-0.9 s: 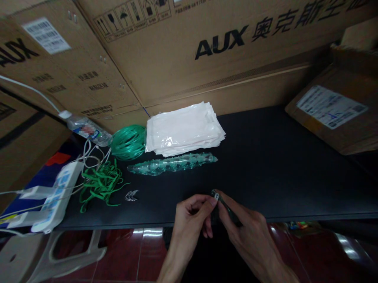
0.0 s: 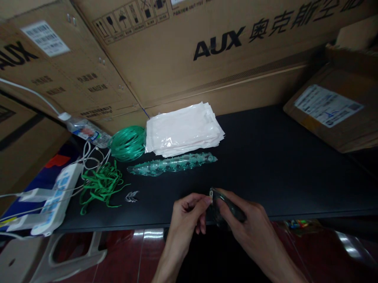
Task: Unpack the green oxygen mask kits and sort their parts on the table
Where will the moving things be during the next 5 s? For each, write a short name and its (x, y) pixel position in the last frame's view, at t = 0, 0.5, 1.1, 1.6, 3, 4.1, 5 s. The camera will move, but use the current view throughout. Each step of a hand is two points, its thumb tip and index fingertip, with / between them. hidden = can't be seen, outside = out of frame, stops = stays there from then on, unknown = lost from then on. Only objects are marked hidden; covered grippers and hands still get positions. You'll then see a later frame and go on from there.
green oxygen mask: (226, 208) (220, 210) (222, 213) (221, 213) (223, 185) stops
metal nose clip: (211, 194) (211, 198) (208, 206) (208, 208) (194, 203) (176, 205) hidden
left hand: (211, 195)/(213, 205) (207, 201)/(204, 195) (209, 213)/(212, 197) (209, 216)/(213, 199) (193, 214)/(196, 193) (179, 209)/(183, 195) (136, 202)/(140, 187)
right hand: (219, 201)/(208, 193) (215, 201)/(207, 195) (216, 221)/(209, 199) (214, 215)/(208, 215) (192, 215)/(191, 209) (196, 211)/(191, 205) (197, 208)/(188, 206)

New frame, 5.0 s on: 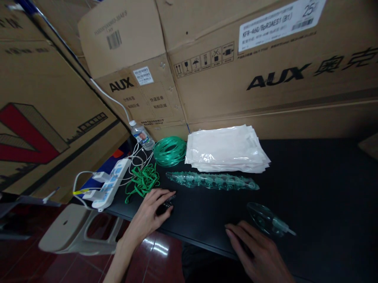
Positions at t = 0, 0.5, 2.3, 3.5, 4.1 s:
row of nested green masks: (213, 182) (213, 182) (213, 182) (216, 181) (228, 184)
left hand: (171, 206)/(177, 193) (174, 208)/(178, 198) (208, 208)/(209, 205) (236, 191)/(247, 179) (249, 200)/(251, 180)
right hand: (243, 236)/(226, 230) (242, 236)/(225, 231) (321, 246)/(308, 246) (261, 190)/(254, 179) (263, 196)/(257, 183)

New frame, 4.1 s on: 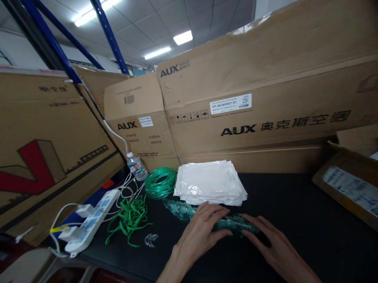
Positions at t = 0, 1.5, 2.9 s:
row of nested green masks: (211, 218) (219, 228) (198, 223)
left hand: (228, 234)/(228, 213) (218, 238)/(222, 221) (156, 247)/(162, 235)
right hand: (243, 231)/(239, 217) (243, 242)/(234, 215) (180, 257)/(171, 234)

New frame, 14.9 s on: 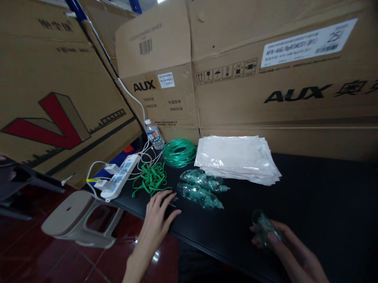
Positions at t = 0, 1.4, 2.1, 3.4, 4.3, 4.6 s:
green oxygen mask: (265, 230) (278, 253) (280, 253) (270, 252) (270, 246) (270, 252)
left hand: (176, 209)/(176, 196) (269, 254)/(269, 236) (258, 250)/(271, 233) (251, 239)/(248, 242) (268, 239)/(256, 226) (268, 246)/(256, 234)
right hand: (269, 237)/(257, 228) (272, 256)/(265, 248) (264, 245)/(259, 252) (266, 256)/(262, 249) (268, 251)/(267, 245) (267, 256)/(267, 261)

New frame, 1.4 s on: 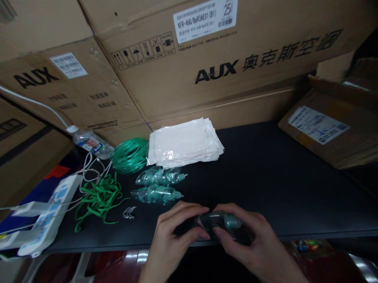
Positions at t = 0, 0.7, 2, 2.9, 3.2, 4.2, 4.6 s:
green oxygen mask: (219, 224) (222, 221) (216, 224) (215, 219) (214, 225) (215, 228) (216, 234)
metal nose clip: (200, 222) (205, 219) (203, 214) (207, 214) (208, 214) (212, 212) (213, 215)
left hand: (210, 230)/(210, 213) (206, 228)/(212, 209) (201, 220)/(202, 223) (210, 215)/(206, 205) (211, 221)/(205, 213) (211, 220)/(209, 211) (212, 223)/(210, 214)
right hand: (216, 228)/(211, 223) (211, 220)/(210, 228) (213, 229)/(209, 225) (215, 224)/(213, 219) (213, 230)/(212, 235) (223, 232)/(213, 225) (225, 237)/(216, 229)

